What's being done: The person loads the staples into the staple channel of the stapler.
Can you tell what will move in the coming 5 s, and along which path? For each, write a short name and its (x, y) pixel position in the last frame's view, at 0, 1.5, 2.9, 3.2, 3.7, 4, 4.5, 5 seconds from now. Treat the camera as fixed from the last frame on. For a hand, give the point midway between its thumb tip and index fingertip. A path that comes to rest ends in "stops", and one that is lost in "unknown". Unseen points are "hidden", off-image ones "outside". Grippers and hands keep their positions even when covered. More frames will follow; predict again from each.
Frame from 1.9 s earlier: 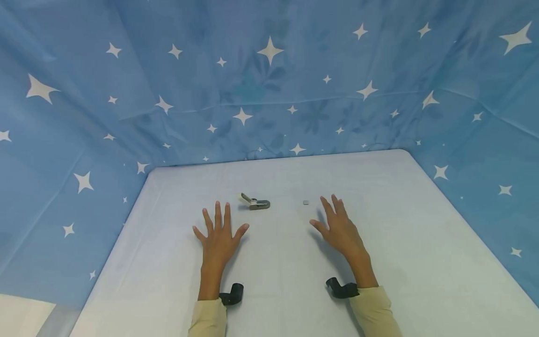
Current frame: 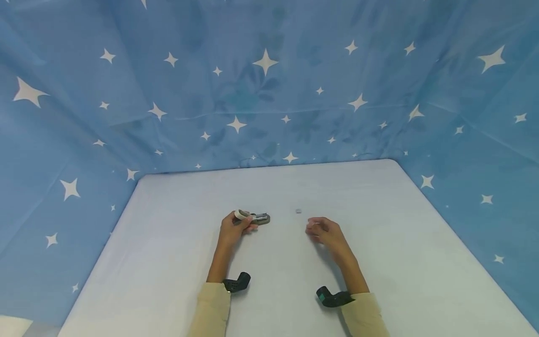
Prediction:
right hand: (314, 224) (314, 221) (306, 207) stops

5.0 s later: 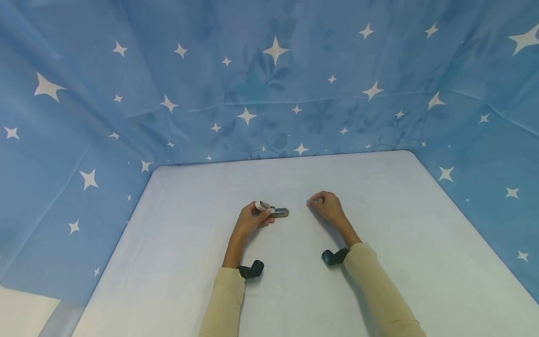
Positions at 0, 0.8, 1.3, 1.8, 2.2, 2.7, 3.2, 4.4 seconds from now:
small strip of staples: (309, 202) (314, 201) (312, 203) (313, 203) (309, 204) (299, 206) (290, 208) (281, 208)
right hand: (315, 201) (317, 202) (317, 202) (317, 202) (314, 204) (304, 206) (294, 209) (286, 210)

